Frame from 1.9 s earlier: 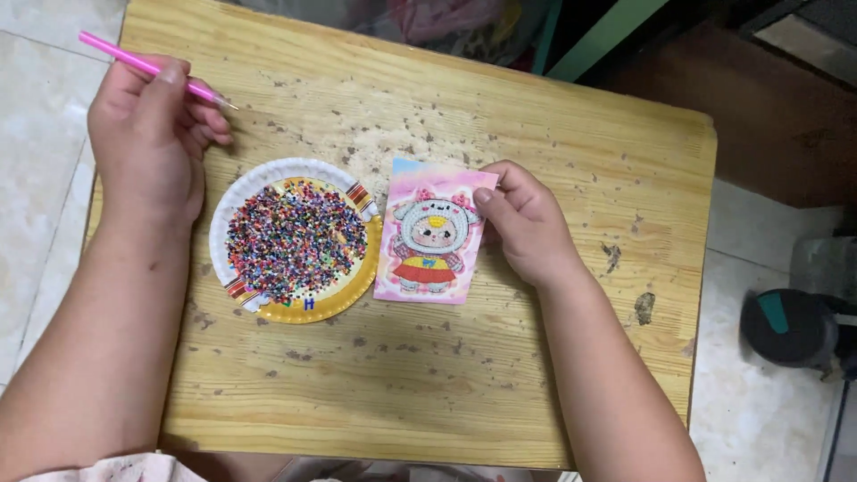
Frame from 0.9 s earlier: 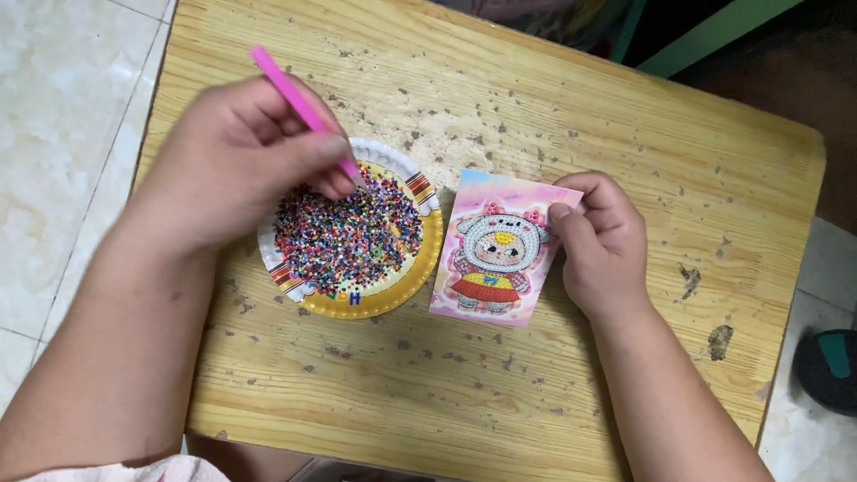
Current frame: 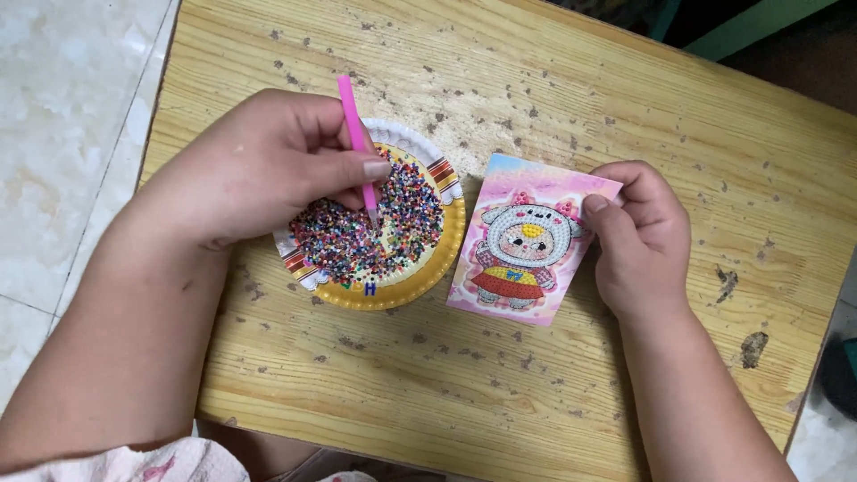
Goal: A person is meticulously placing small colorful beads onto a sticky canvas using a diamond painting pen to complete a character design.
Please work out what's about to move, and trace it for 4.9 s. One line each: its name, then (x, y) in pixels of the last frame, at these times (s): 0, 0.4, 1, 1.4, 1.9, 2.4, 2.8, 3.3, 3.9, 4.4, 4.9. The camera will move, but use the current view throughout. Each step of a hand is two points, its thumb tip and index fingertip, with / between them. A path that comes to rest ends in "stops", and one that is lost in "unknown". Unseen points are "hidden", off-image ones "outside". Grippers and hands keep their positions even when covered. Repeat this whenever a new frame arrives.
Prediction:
pink diamond painting pen: (359, 149) (361, 149) (388, 182) (380, 180) (377, 231) (362, 153) (347, 127) (353, 214) (370, 184) (458, 251) (466, 258)
left hand: (386, 167)/(376, 182) (386, 167)/(381, 178) (401, 216)/(402, 214) (390, 204)/(389, 206) (403, 238)/(356, 274) (389, 161)/(346, 196) (369, 152)/(372, 153) (355, 241)/(345, 252) (389, 222)/(381, 218) (482, 257)/(497, 236) (489, 261)/(504, 242)

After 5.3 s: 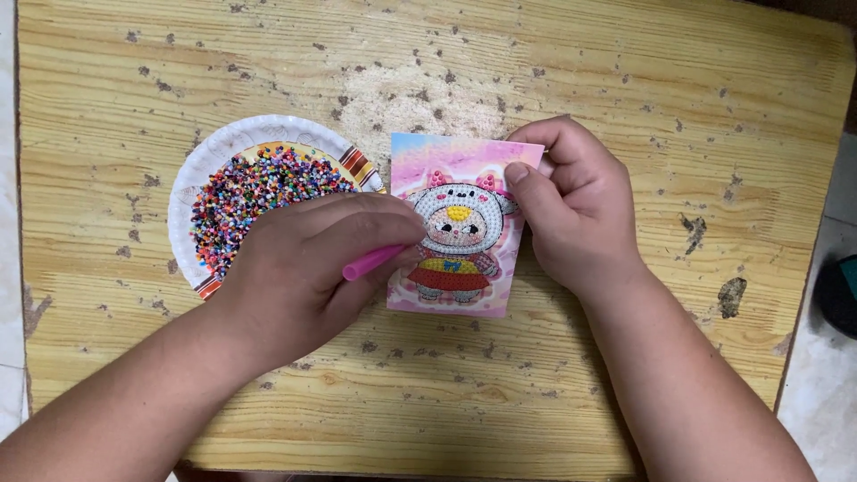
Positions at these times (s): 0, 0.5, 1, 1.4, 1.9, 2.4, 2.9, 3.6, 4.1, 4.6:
pink diamond painting pen: (382, 257) (360, 233) (240, 166) (403, 270) (422, 288) (428, 290) (422, 291) (410, 302) (397, 308) (251, 228)
left hand: (414, 258)/(421, 235) (398, 246)/(404, 225) (302, 196)/(298, 178) (379, 269)/(406, 246) (384, 248)/(395, 256) (390, 249)/(391, 259) (381, 252)/(381, 268) (377, 258)/(386, 257) (354, 262)/(358, 273) (289, 202)/(241, 224)

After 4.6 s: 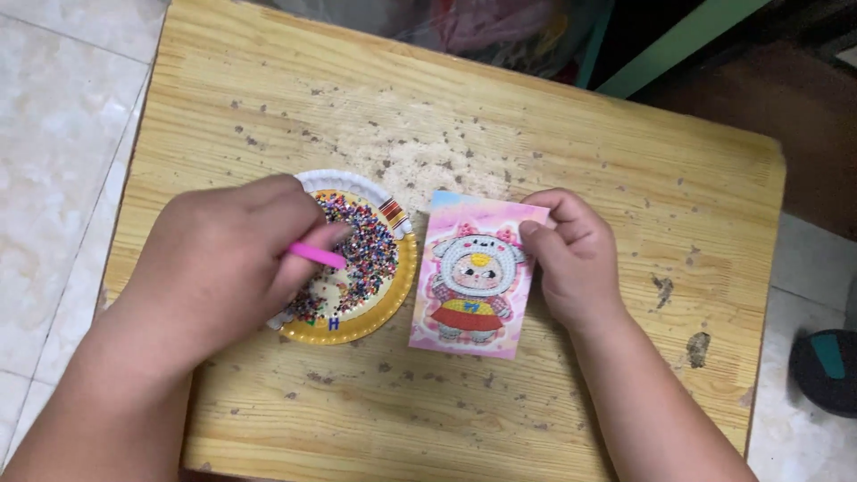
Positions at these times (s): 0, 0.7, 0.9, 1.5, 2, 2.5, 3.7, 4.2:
pink diamond painting pen: (311, 253) (253, 204) (253, 221) (275, 240) (279, 248) (288, 227) (390, 329) (367, 305)
left hand: (342, 236)/(302, 250) (286, 228)/(304, 225) (279, 250)/(286, 255) (297, 266)/(294, 269) (304, 272)/(302, 275) (318, 255)/(323, 242) (408, 313)/(431, 300) (394, 303)/(410, 283)
right hand: (525, 226)/(523, 217) (524, 230)/(521, 222) (528, 229)/(524, 221) (531, 230)/(529, 215) (529, 231)/(527, 217) (523, 230)/(521, 220) (506, 231)/(503, 223) (506, 232)/(506, 222)

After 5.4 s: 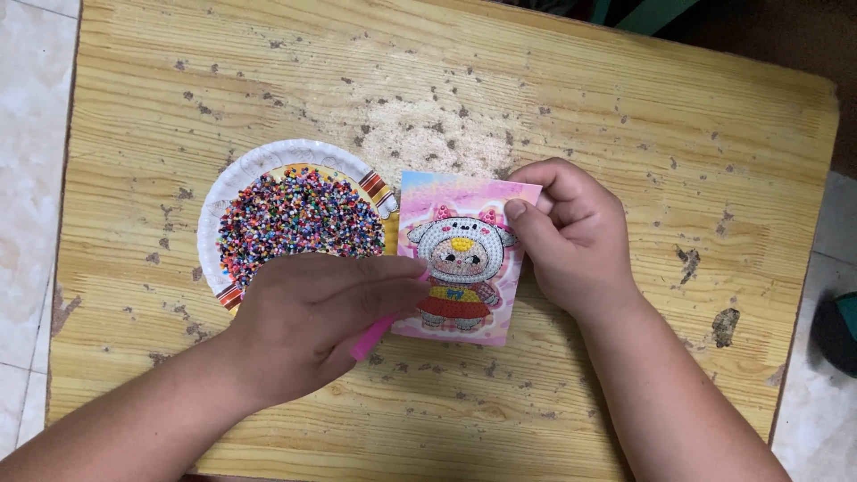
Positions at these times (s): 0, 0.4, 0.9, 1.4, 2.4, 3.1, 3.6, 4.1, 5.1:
pink diamond painting pen: (379, 328) (161, 188) (238, 236) (270, 232) (286, 258) (298, 247) (282, 217) (300, 214) (316, 226)
left hand: (391, 311)/(422, 294) (185, 181)/(209, 223) (261, 231)/(235, 279) (298, 251)/(272, 274) (308, 251)/(296, 297) (319, 230)/(340, 274) (312, 218)/(302, 260) (319, 215)/(325, 238) (331, 230)/(334, 254)
right hand: (511, 202)/(507, 193) (517, 208)/(516, 197) (529, 208)/(528, 199) stops

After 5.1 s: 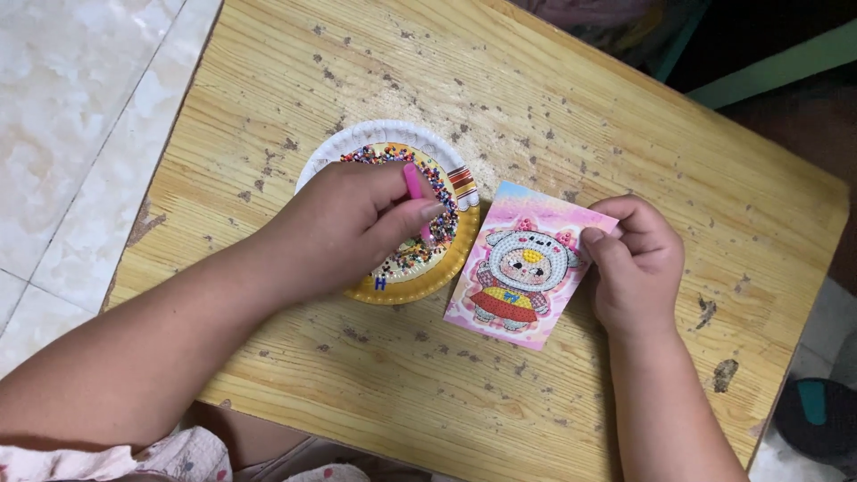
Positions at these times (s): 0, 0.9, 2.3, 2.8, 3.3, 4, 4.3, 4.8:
pink diamond painting pen: (418, 202) (395, 190) (364, 152) (366, 175) (355, 152) (393, 171) (354, 163) (387, 190)
left hand: (433, 208)/(424, 231) (414, 175)/(424, 213) (391, 146)/(369, 196) (398, 176)/(351, 213) (379, 165)/(347, 214) (406, 184)/(396, 231) (390, 154)/(356, 198) (409, 201)/(389, 227)

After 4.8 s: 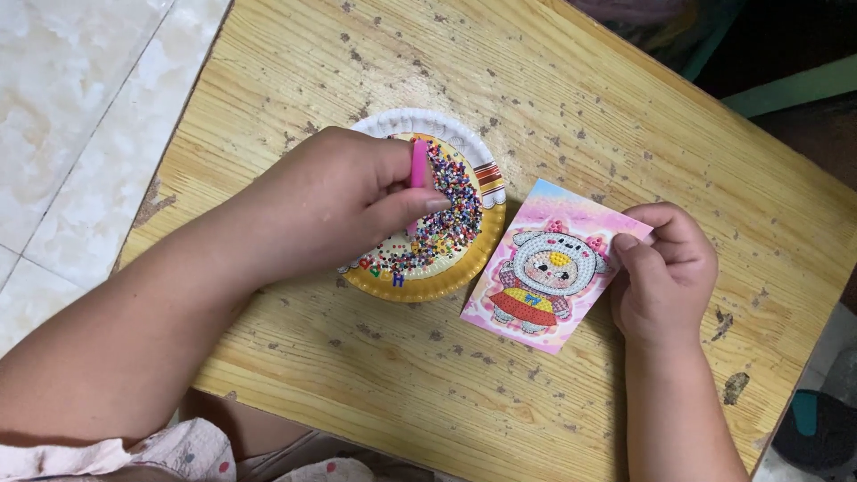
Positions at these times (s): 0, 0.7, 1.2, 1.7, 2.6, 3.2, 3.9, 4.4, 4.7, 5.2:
pink diamond painting pen: (418, 186) (417, 191) (480, 287) (485, 294) (489, 295) (399, 134) (393, 134) (431, 164) (414, 147) (423, 145)
left hand: (441, 199)/(417, 225) (443, 203)/(425, 222) (497, 293)/(523, 269) (499, 296)/(525, 277) (503, 298)/(529, 278) (416, 148)/(422, 151) (411, 150)/(367, 178) (435, 179)/(441, 223) (422, 165)/(408, 217) (441, 165)/(382, 204)
right hand: (622, 238)/(627, 225) (618, 238)/(627, 226) (603, 236)/(603, 226) (604, 235)/(604, 227) (602, 236)/(604, 228) (608, 234)/(607, 226) (611, 236)/(615, 224) stops

